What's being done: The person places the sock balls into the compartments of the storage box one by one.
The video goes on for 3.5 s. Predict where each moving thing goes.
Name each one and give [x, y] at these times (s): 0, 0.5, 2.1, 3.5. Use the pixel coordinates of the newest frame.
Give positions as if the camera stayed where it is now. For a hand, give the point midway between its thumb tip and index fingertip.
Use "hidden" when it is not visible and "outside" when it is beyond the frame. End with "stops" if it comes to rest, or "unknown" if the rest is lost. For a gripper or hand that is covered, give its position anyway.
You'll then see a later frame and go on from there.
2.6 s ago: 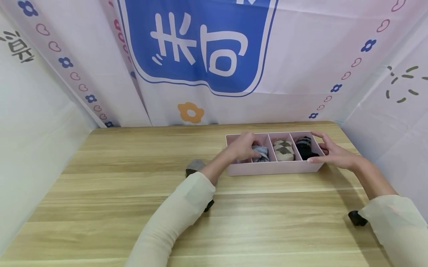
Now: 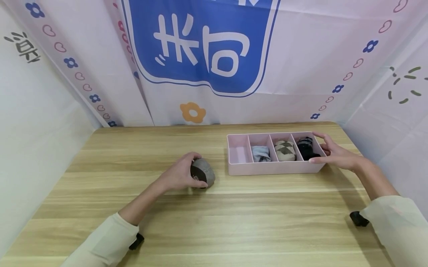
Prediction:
gray and brown sock ball: [203, 173] [205, 165] hidden [241, 146]

